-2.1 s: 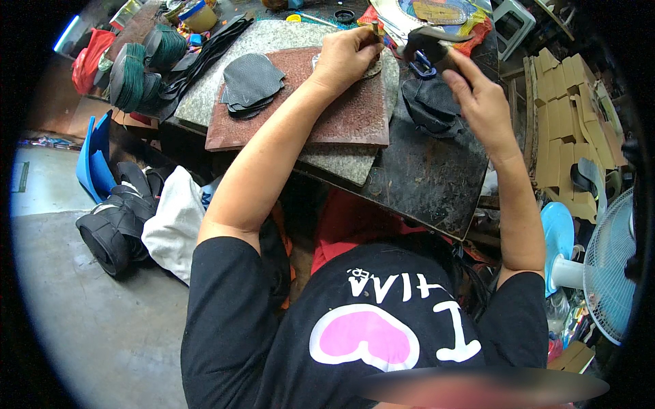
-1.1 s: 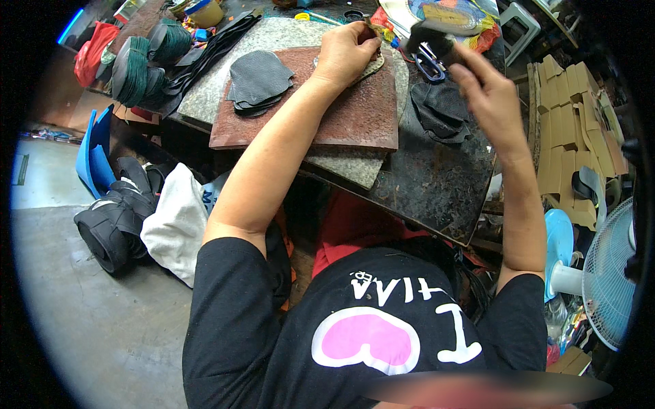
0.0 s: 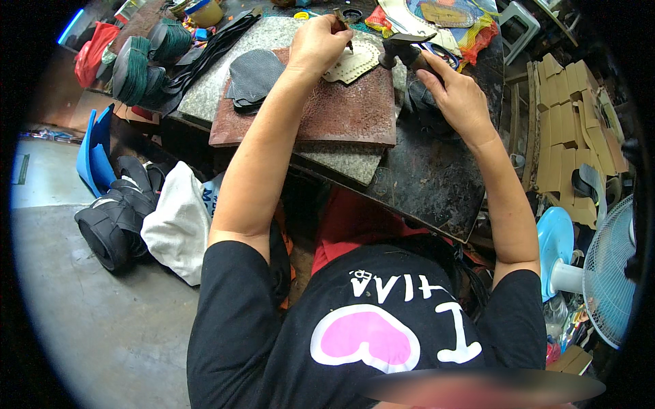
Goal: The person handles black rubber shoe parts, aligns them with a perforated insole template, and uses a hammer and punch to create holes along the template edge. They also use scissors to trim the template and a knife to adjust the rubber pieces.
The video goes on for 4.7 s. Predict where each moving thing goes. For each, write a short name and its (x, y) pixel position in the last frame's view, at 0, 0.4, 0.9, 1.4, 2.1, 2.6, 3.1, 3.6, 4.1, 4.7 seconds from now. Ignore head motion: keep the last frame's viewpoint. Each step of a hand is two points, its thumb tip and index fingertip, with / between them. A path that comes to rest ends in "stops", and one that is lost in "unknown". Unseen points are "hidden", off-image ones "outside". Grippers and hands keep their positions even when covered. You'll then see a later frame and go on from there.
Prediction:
claw hammer with wooden handle: (420, 63) (418, 67) (414, 73) (420, 54) (422, 40) (412, 52) (411, 57) (429, 28) (415, 59) (436, 36)
small metal hole punch: (343, 30) (336, 41) (341, 52) (328, 25) (353, 26) (350, 27) (341, 27) (363, 26) (344, 27) (369, 28)
cream perforated template with black piece beneath: (353, 61) (353, 72) (367, 81) (369, 71) stops
left hand: (352, 31)/(344, 31) (343, 46)/(336, 46) (352, 63)/(350, 61) (337, 27)/(335, 27) (358, 36)/(353, 28) (354, 33)/(350, 29) (352, 33)/(350, 31) (364, 34)/(362, 26) (356, 32)/(356, 31) (372, 36)/(368, 26)
right hand: (418, 71)/(423, 54) (420, 73)/(417, 68) (397, 94)/(402, 67) (421, 64)/(422, 46) (426, 51)/(424, 37) (419, 65)/(421, 44) (416, 70)/(419, 50) (426, 35)/(425, 17) (421, 73)/(423, 53) (435, 45)/(434, 26)

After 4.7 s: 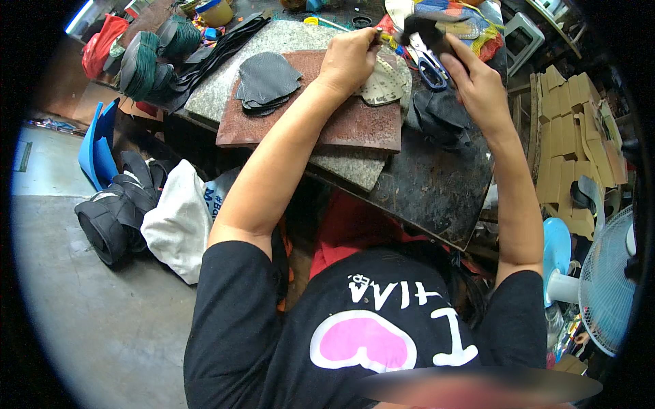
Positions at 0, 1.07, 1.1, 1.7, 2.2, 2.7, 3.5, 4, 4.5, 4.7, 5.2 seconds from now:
claw hammer with wooden handle: (442, 47) (513, 24) (519, 24) (423, 71) (487, 22) (425, 75) (424, 72) (444, 50) (442, 55) (425, 73) (447, 47)
small metal hole punch: (377, 37) (378, 34) (379, 35) (356, 35) (378, 35) (372, 36) (358, 35) (377, 34) (375, 35) (355, 32) (380, 36)
left hand: (380, 44)/(376, 35) (381, 45)/(376, 34) (382, 45)/(378, 35) (364, 37)/(367, 37) (382, 46)/(379, 36) (378, 44)/(374, 35) (370, 39)/(371, 38) (381, 45)/(377, 35) (382, 45)/(377, 36) (367, 34)/(369, 35) (385, 48)/(381, 38)
right hand: (441, 56)/(440, 37) (476, 37)/(473, 10) (486, 32)/(483, 1) (427, 85)/(431, 64) (485, 38)/(474, 11) (430, 88)/(431, 68) (430, 86)/(433, 68) (450, 63)/(449, 37) (443, 68)/(443, 50) (429, 88)/(434, 68) (457, 55)/(454, 37)

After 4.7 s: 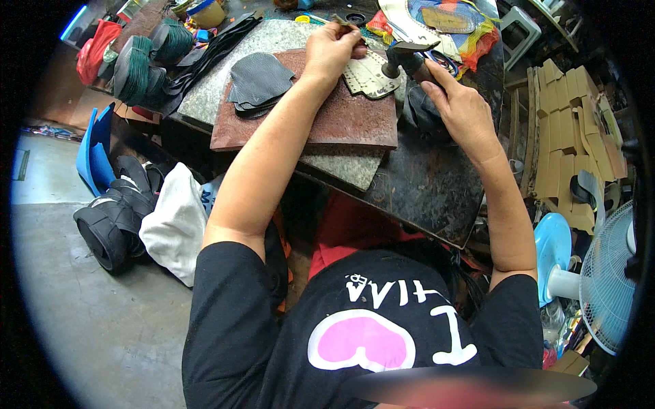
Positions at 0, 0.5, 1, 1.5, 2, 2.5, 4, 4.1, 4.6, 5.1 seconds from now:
claw hammer with wooden handle: (420, 70) (442, 42) (449, 49) (416, 65) (517, 28) (417, 64) (419, 65) (435, 46) (433, 61) (415, 61)
small metal hole punch: (348, 30) (373, 33) (367, 32) (349, 31) (378, 34) (345, 29) (362, 32) (367, 33) (372, 31) (343, 27)
left hand: (360, 31)/(362, 32) (378, 45)/(374, 34) (373, 38)/(367, 31) (359, 35)/(360, 35) (377, 43)/(375, 30) (357, 32)/(359, 33) (370, 42)/(368, 36) (374, 43)/(371, 35) (376, 43)/(373, 34) (354, 25)/(355, 26)
right hand: (424, 84)/(429, 64) (452, 50)/(449, 32) (451, 63)/(453, 44) (422, 77)/(426, 57) (502, 22)/outside (420, 76)/(423, 55) (421, 77)/(424, 58) (437, 57)/(438, 45) (435, 70)/(438, 49) (418, 70)/(422, 52)

